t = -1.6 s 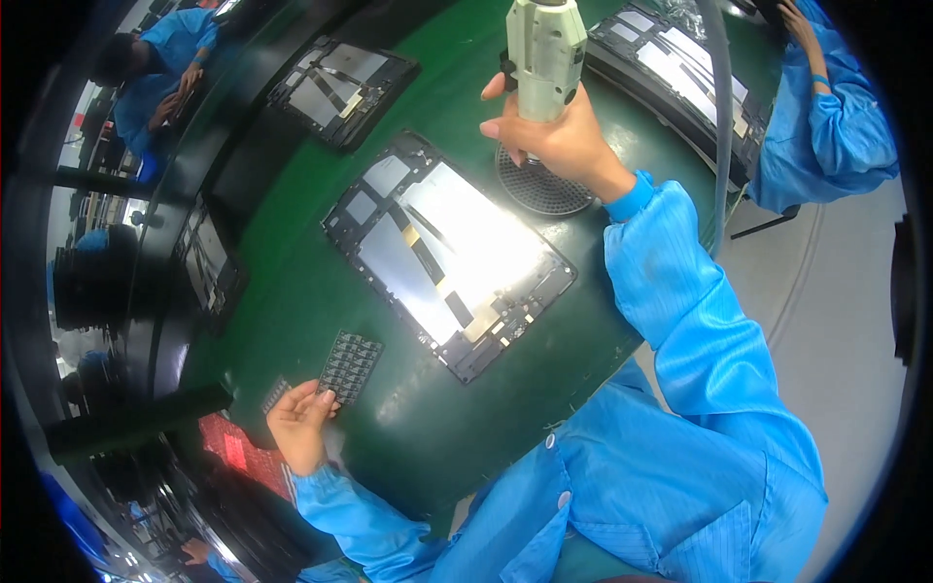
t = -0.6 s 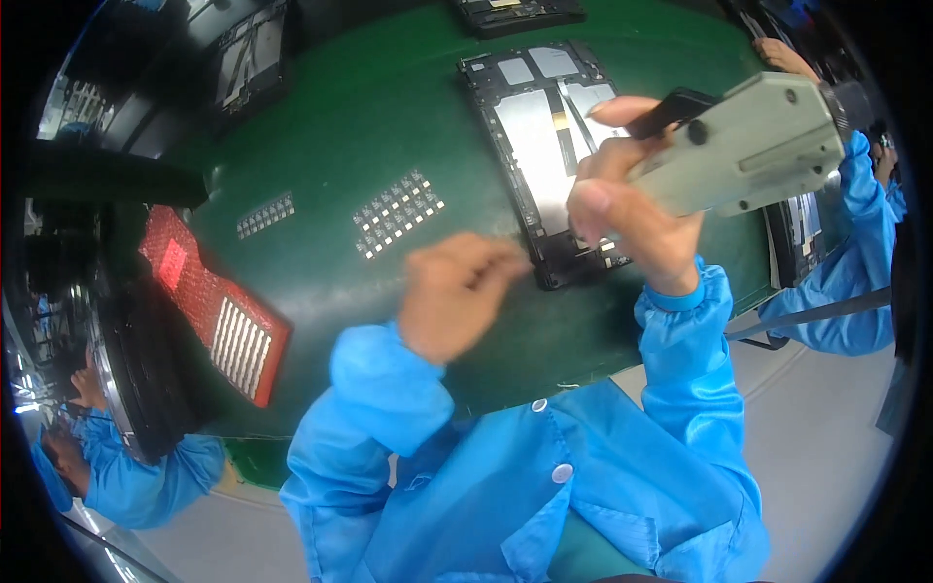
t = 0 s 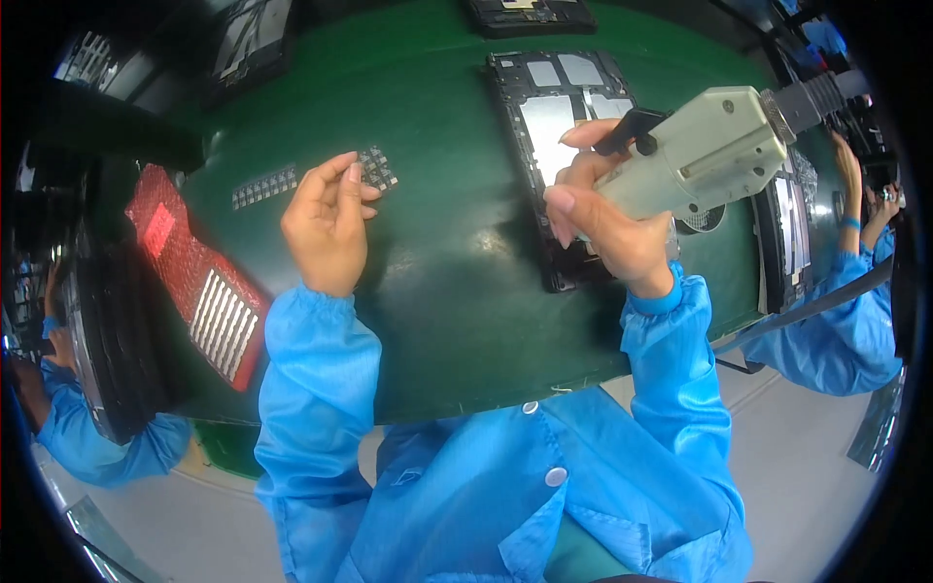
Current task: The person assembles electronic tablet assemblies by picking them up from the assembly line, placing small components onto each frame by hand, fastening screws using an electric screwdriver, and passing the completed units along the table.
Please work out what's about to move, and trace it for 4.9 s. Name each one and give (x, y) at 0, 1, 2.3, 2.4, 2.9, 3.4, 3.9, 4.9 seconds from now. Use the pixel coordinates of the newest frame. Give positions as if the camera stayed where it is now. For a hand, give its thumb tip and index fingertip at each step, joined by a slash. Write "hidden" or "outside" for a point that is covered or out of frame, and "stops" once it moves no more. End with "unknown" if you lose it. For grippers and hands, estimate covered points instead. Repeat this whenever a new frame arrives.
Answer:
pale green electric screwdriver: (697, 157) (764, 182) (585, 152) (574, 154) (572, 136) (683, 122) (760, 146) (731, 124)
open black tablet assembly: (571, 160) (565, 147) (536, 14) (520, 4) (454, 9) stops
open black tablet assembly: (532, 12) (532, 12) (532, 12) (532, 12) outside (490, 84) (525, 175) (559, 167)
left hand: (357, 167)/(354, 152) (506, 240)/(535, 197) (584, 54)/(577, 31) (570, 45)/(560, 24) (375, 24)/outside (413, 162)/(451, 106) (506, 319)/(539, 282) (470, 127)/(461, 98)
right hand: (551, 194)/(563, 131) (660, 160)/(681, 113) (557, 197)/(573, 159) (557, 195)/(568, 148) (565, 187)/(573, 131) (656, 149)/(677, 113) (692, 135)/(708, 110) (669, 124)/(678, 103)

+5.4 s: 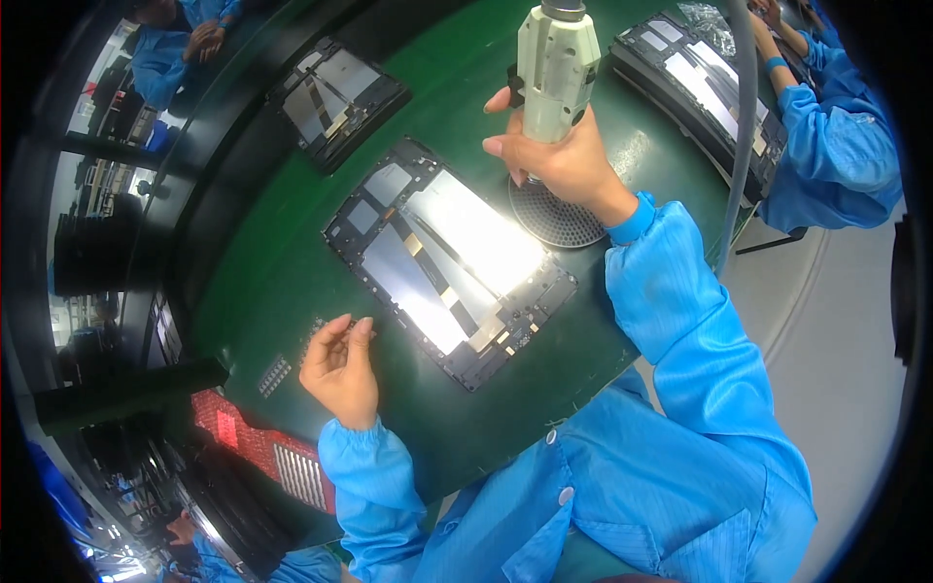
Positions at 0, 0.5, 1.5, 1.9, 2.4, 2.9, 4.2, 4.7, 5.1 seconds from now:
pale green electric screwdriver: (554, 73) (599, 61) (572, 131) (413, 188) (428, 192) (444, 199) (591, 63) (612, 46) (534, 153)
left hand: (362, 324)/(349, 315) (429, 354)/(425, 346) (476, 359)/(449, 325) (476, 340)/(451, 311) (480, 341)/(455, 311) (480, 341)/(459, 312) (348, 363)/(340, 371) (444, 365)/(432, 350) (420, 338)/(411, 326)
right hand: (493, 143)/(491, 111) (513, 122)/(506, 72) (457, 217)/(439, 130) (364, 296)/(343, 241) (372, 299)/(352, 254) (393, 294)/(374, 248) (520, 108)/(521, 73) (526, 100)/(530, 62) (422, 263)/(398, 176)

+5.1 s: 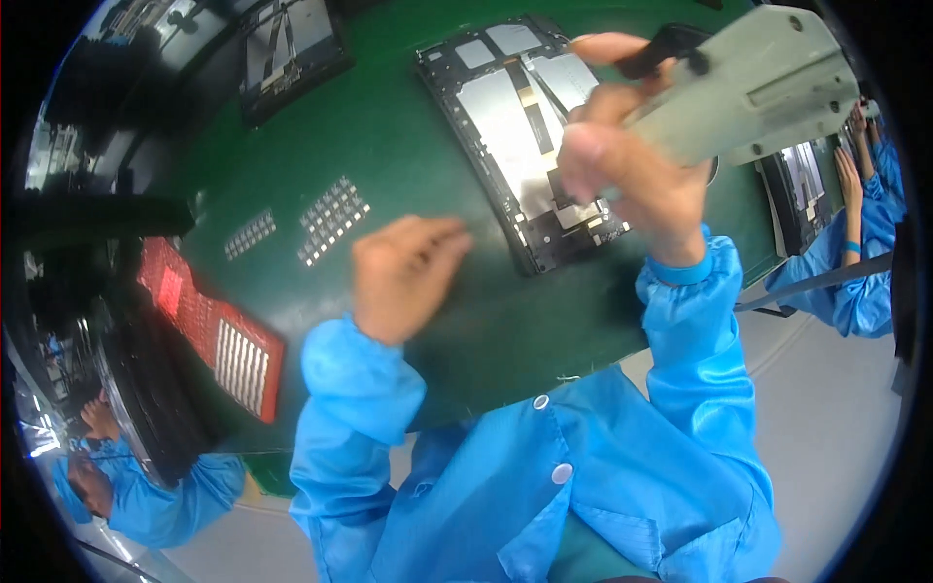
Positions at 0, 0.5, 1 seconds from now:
pale green electric screwdriver: (744, 95) (639, 87) (647, 125)
left hand: (452, 239)/(447, 223) (349, 198)/(338, 186) (330, 208)/(335, 188)
right hand: (574, 129)/(576, 40) (487, 170)/(484, 96) (481, 195)/(484, 138)

